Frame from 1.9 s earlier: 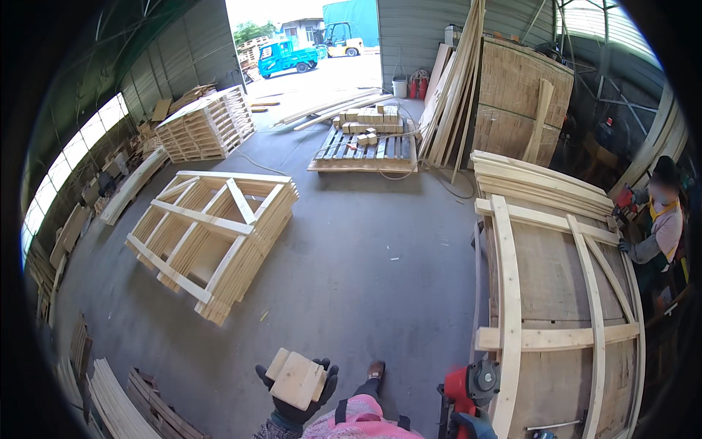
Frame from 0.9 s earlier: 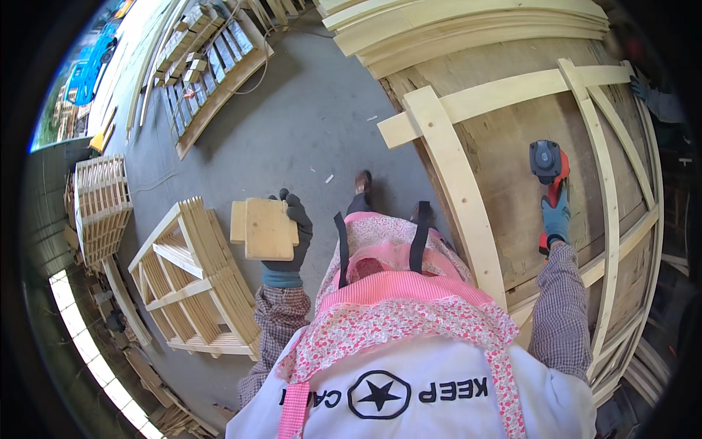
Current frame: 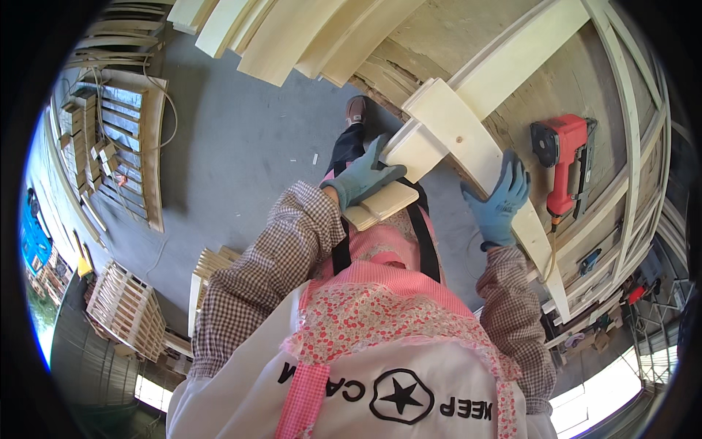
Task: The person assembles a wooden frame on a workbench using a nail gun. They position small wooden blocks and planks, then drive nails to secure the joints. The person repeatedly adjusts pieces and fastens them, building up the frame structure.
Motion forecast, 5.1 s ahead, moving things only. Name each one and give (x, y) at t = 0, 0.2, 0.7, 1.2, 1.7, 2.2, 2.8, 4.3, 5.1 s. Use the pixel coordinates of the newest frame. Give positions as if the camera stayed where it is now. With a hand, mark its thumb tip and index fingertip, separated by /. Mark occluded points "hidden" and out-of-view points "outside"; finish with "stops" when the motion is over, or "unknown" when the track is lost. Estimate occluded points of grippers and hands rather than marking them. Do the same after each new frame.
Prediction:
stepped wooden spacer block: (381, 203) (377, 198) (366, 196) (368, 195) (318, 139) (378, 88) (394, 72) (409, 70) (409, 70)
long wooden rail plank: (521, 214) (517, 208) (517, 208) (517, 208) (516, 211) (520, 212) (522, 216) (519, 208) (517, 199)
wooden cross plank: (516, 55) (502, 69) (496, 72) (507, 68) (522, 58) (522, 58) (522, 58) (522, 58) (507, 66)
left hand: (403, 169)/(387, 137) (398, 158)/(385, 128) (388, 150)/(384, 129) (390, 153)/(386, 131) (335, 99)/(357, 121) (355, 55)/(369, 69) (368, 56)/(364, 58) (425, 108)/(392, 49) (424, 107)/(393, 51)
right hand: (469, 184)/(507, 156) (422, 188)/(440, 170) (397, 172)/(408, 159) (446, 186)/(467, 158) (469, 169)/(500, 137) (469, 171)/(499, 140) (468, 172)/(498, 141) (468, 174)/(497, 141) (411, 171)/(423, 162)

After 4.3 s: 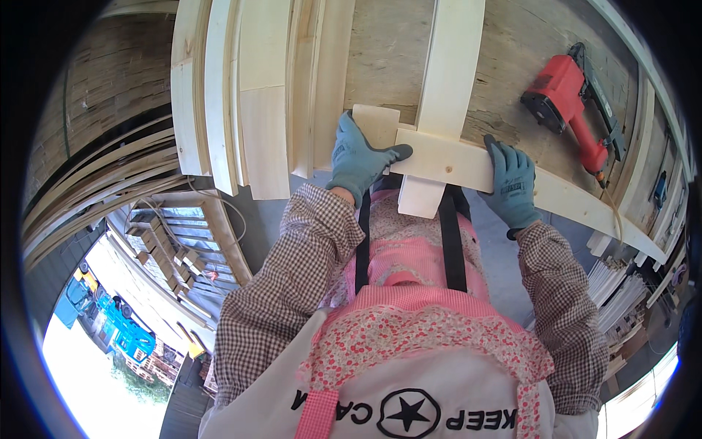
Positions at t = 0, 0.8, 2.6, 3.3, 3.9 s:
right hand: (485, 181)/(492, 139) (431, 206)/(442, 189) (414, 201)/(436, 188) (485, 190)/(501, 137) (481, 180)/(492, 141)

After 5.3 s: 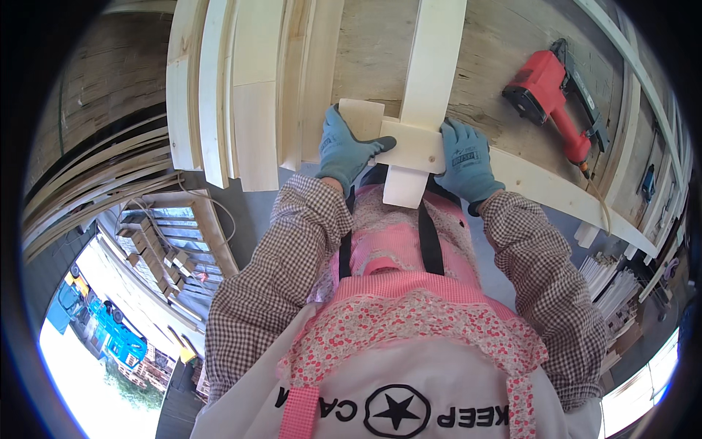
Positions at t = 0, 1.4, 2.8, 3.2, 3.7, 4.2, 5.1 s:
red nail gun: (551, 95) (551, 95) (551, 95) (551, 95) (546, 90) (537, 210) (481, 211)
stepped wooden spacer block: (361, 119) (371, 66) stops
long wooden rail plank: (526, 178) (522, 181) (520, 176) (624, 237) stops
left hand: (391, 144)/(341, 109) (357, 101)/(343, 80) (370, 103)/(367, 117) (364, 105)/(366, 118) (376, 104)/(375, 119) (378, 101)/(380, 115) (378, 98)/(379, 112)
right hand: (440, 169)/(445, 124) (437, 167)/(446, 126) (435, 165)/(441, 127) (506, 131)/(525, 99) (550, 110)/(571, 84) (533, 248)/(523, 248) (461, 255)/(469, 232)

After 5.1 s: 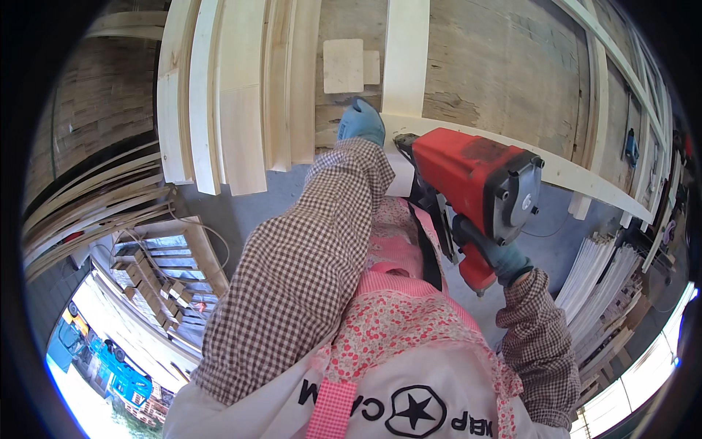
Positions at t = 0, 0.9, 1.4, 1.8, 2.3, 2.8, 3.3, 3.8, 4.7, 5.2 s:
red nail gun: (472, 189) (493, 288) (456, 325) (477, 308) (512, 307) (554, 284) (588, 262) (598, 235) (595, 236) (590, 238)
stepped wooden spacer block: (349, 66) hidden hidden (454, 127) (563, 161) (565, 97) stops
left hand: (360, 98)/(362, 113) (361, 86)/(337, 36) (324, 74)/(298, 20) (464, 154)/(449, 101) (564, 181)/(570, 143) (576, 190)/(579, 172) (556, 197)/(544, 197) (557, 198)/(549, 194) stops
right hand: (460, 235)/(463, 212) (471, 305)/(486, 296) (441, 332)/(438, 333) (470, 311)/(466, 310) (513, 300)/(510, 299) (547, 283)/(545, 282) (581, 269)/(581, 266) (591, 250)/(594, 240) (587, 252)/(591, 239) (582, 255)/(588, 241)

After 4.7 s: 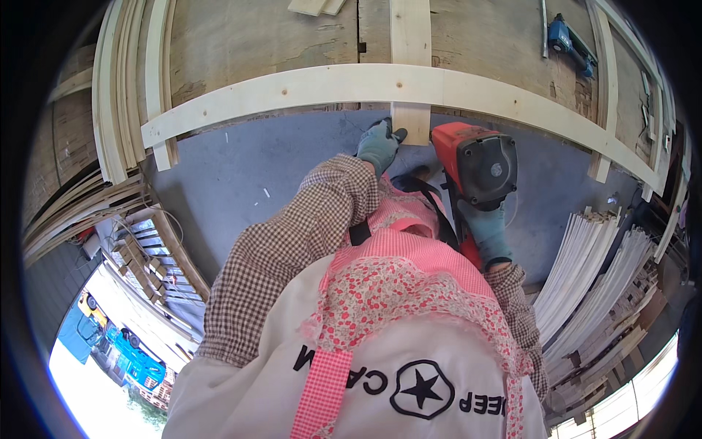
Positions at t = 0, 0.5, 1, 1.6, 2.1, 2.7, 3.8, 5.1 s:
red nail gun: (475, 173) (476, 181) (488, 185) (487, 120) (492, 123) (481, 128) (480, 160) hidden
stepped wooden spacer block: (316, 5) (316, 5) (316, 5) (316, 5) (316, 5) (316, 5) (368, 31) hidden
left hand: (403, 132)/(391, 129) (405, 134)/(392, 131) (403, 134)/(393, 131) (402, 134)/(395, 128) (402, 133)/(393, 129) (393, 142)/(390, 126) (348, 13)/(376, 26) (393, 69)/(374, 57)
right hand: (458, 202)/(474, 180) (459, 209)/(478, 187) (467, 216)/(486, 193) (479, 139)/(477, 150) (483, 149)/(479, 160) (469, 153)/(468, 140) (489, 172)/(485, 151) outside

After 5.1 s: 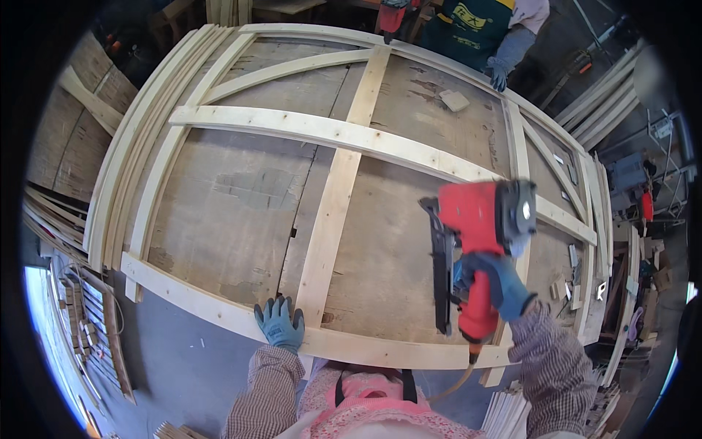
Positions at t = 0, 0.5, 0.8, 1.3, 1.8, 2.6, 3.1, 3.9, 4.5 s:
red nail gun: (477, 236) (380, 125) (378, 121) (382, 133) (506, 376) (507, 433) (515, 415) (503, 404) (503, 404)
left hand: (299, 314)/(288, 301) (300, 319)/(292, 306) (301, 320)/(293, 306) (299, 318)/(290, 306) (276, 308)/(277, 297) (472, 372)/(465, 375) (471, 373)/(462, 374) (478, 374)/(466, 373) (478, 374)/(465, 375)
right hand: (468, 259)/(464, 266) (378, 135)/(379, 141) (379, 133)/(379, 137) (378, 150)/(381, 155) (500, 393)/(501, 386) outside (504, 431)/(509, 421) (493, 423)/(504, 409) (493, 424)/(502, 410)

